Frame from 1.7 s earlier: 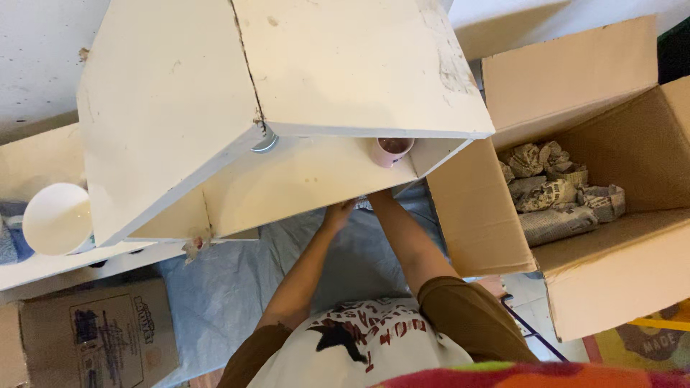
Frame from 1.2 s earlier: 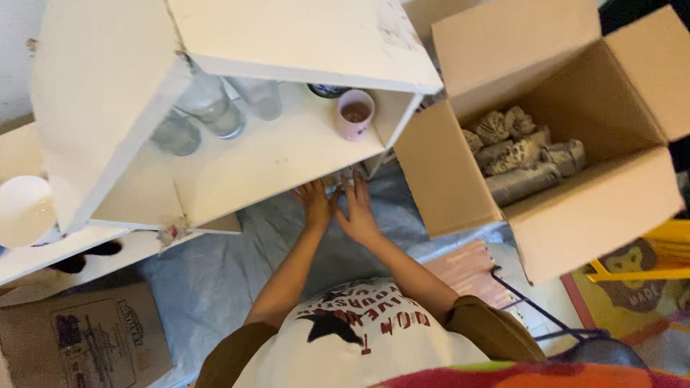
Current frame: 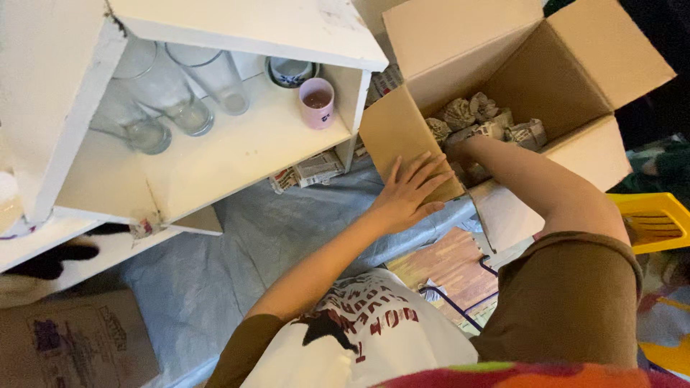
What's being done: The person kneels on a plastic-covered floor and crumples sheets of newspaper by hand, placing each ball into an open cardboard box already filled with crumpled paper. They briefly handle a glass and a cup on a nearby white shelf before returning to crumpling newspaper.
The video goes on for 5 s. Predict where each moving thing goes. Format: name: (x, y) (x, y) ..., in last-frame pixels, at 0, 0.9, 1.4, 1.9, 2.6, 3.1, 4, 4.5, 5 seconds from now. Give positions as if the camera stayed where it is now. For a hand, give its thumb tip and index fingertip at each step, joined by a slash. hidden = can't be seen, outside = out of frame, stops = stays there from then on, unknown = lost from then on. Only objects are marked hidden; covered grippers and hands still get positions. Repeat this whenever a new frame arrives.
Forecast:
tall ribbed clear glass: hidden hidden hidden hidden hidden hidden (331, 203) (334, 217) (321, 221)
large newspaper sheet: (466, 145) (500, 104) (405, 161) (380, 170) (376, 175) (370, 183) (363, 209) (373, 229) (419, 206)
left hand: (443, 206)/(448, 174) (436, 191)/(424, 145) (383, 218)/(349, 177) (359, 241)/(337, 223) (338, 232)/(332, 231) (300, 233)/(320, 201) (329, 220)/(343, 215) (323, 214)/(333, 212) (301, 217)/(320, 202)
right hand: (460, 166)/(454, 159) (489, 130)/(514, 94) (452, 162)/(418, 127) (398, 166)/(356, 151) (399, 166)/(355, 153) (404, 170)/(357, 152) (387, 204)/(381, 194) (395, 214)/(388, 205) (453, 187)/(455, 172)

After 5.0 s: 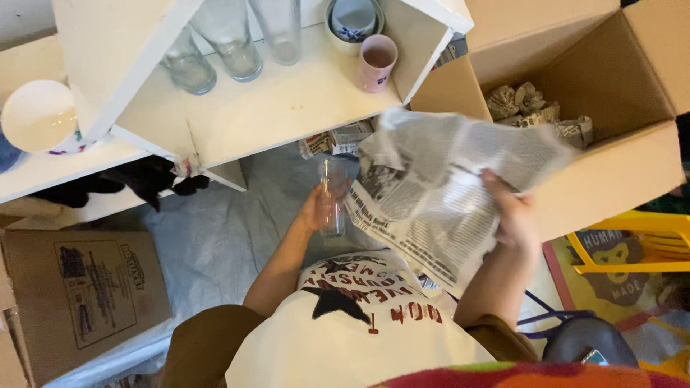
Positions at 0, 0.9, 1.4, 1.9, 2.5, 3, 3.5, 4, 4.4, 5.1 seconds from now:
tall ribbed clear glass: (334, 195) (299, 65) (296, 51) stops
large newspaper sheet: (444, 192) (513, 189) (508, 186) (489, 189) (380, 198) (360, 202) (356, 199) (355, 197) (360, 203) (367, 191)
left hand: (319, 187)/(338, 175) (330, 83)/(266, 54) (325, 77)/(261, 45) (322, 87)/(262, 57) (317, 180)/(314, 169) (314, 196)/(310, 202) (313, 174)/(308, 184) (310, 209)/(313, 211) (342, 212)/(354, 203) (329, 200)/(325, 188)
right hand: (488, 176)/(491, 161) (574, 206)/(574, 191) (563, 204)/(561, 190) (532, 200)/(532, 185) (416, 193)/(417, 179) (355, 207)/(359, 177) (345, 227)/(347, 199) (359, 267)/(355, 233) (378, 253)/(375, 243) (414, 200)/(410, 196)

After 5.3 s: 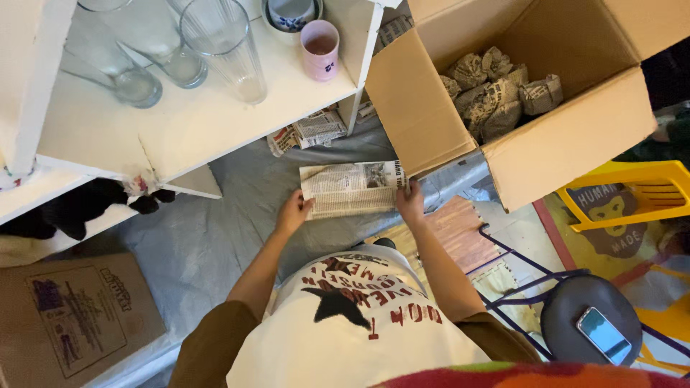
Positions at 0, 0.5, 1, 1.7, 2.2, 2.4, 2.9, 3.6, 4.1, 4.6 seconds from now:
large newspaper sheet: (351, 189) (353, 191) (352, 197) (351, 186) (347, 187) (348, 188) (346, 185) (335, 170) (330, 158) hidden
left hand: (315, 198)/(310, 196) (317, 206)/(296, 197) (322, 230)/(315, 227) (338, 175)/(356, 187) (338, 192)/(334, 188) (335, 193)/(327, 191) (341, 197)/(316, 181) (322, 139)/(319, 124) (327, 152)/(321, 140) (316, 162)/(298, 149)
right hand: (399, 184)/(404, 176) (338, 229)/(340, 196) (350, 220)/(344, 214) (363, 210)/(362, 212) (365, 185)/(372, 194) (365, 188)/(378, 175) (341, 228)/(340, 189) (360, 203)/(339, 176) (316, 135)/(316, 122) (310, 127)/(313, 112)

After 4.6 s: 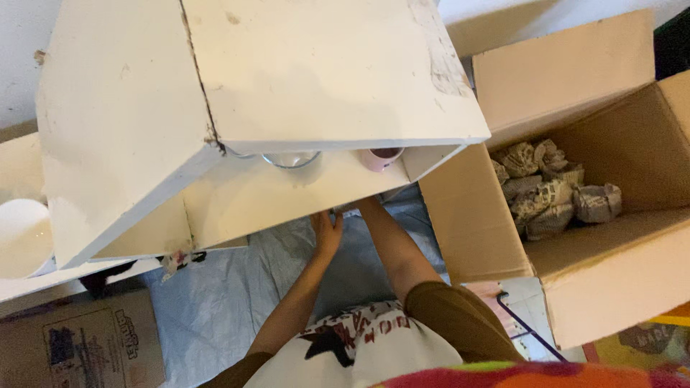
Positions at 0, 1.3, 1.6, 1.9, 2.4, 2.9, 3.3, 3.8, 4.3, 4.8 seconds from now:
small newspaper sheet: (597, 203) hidden (544, 183) (544, 180) (445, 197) (365, 210) (366, 238) (359, 239) (355, 241) (347, 224)
left hand: (341, 209)/(326, 193) (472, 227)/(477, 218) (464, 235)/(467, 223) (460, 234)/(465, 222) (428, 214)/(420, 178) (346, 226)/(338, 198) (335, 228)/(349, 202) (330, 218)/(349, 211) (333, 219)/(354, 216) (315, 213)/(336, 210)
right hand: (342, 173)/(346, 158) (527, 158)/(526, 141) (533, 182)/(536, 175) (536, 185)/(537, 177) (458, 243)/(467, 231) (377, 263)/(396, 254) (380, 252)/(398, 226) (389, 267)/(397, 262) (357, 273)/(360, 260) (391, 257)/(388, 251)

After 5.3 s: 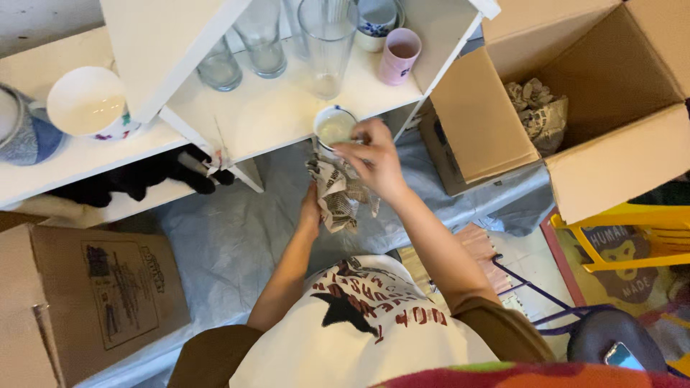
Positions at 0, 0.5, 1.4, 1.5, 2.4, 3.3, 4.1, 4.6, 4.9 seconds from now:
small newspaper sheet: (339, 190) (335, 195) (342, 205) (345, 208) (337, 192) (358, 204) (355, 213) (353, 212) (350, 204)
white cup with blue stripes: (335, 128) (275, 109) (84, 77) (91, 82) (78, 93) stops
left hand: (313, 183)/(329, 190) (311, 185)/(325, 184) (311, 184)/(326, 183) (313, 184)/(328, 185) (306, 180)/(335, 180) (312, 190)/(315, 194) (328, 247)/(331, 222) (325, 265)/(335, 237) (312, 221)/(309, 223)
right hand: (341, 157)/(335, 146) (280, 129)/(275, 119) (121, 99)/(126, 101) (121, 101)/(125, 104) (338, 193)/(333, 156) (399, 200)/(392, 201) (412, 230)/(392, 217) (402, 218)/(399, 211) (392, 199)/(401, 194)

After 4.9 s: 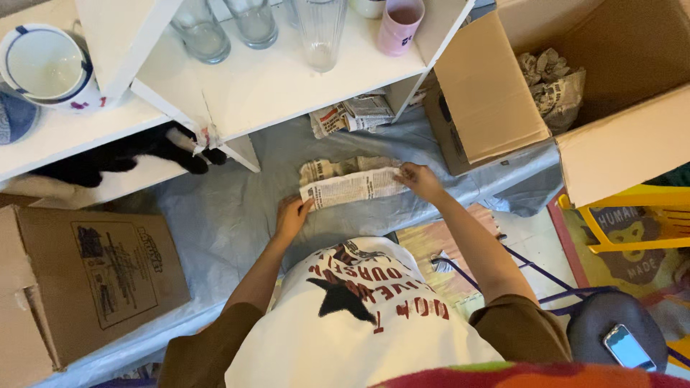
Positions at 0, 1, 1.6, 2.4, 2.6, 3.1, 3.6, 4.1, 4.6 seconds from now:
small newspaper sheet: (351, 183) (354, 184) (356, 180) (361, 178) (361, 177) (367, 183) (386, 153) hidden hidden
left hand: (313, 201)/(310, 203) (315, 198)/(308, 199) (335, 209)/(325, 200) (360, 184)/(357, 183) (354, 172)/(350, 176) (355, 178)/(338, 161) (359, 128)/(357, 104) (351, 153)/(347, 130) (340, 140)/(340, 119)
right hand: (395, 178)/(403, 174) (348, 220)/(336, 205) (350, 225)/(347, 206) (377, 176)/(378, 179) (375, 168)/(384, 166) (372, 178)/(371, 176) (386, 167)/(389, 153) (343, 113)/(341, 104) (342, 101)/(345, 85)

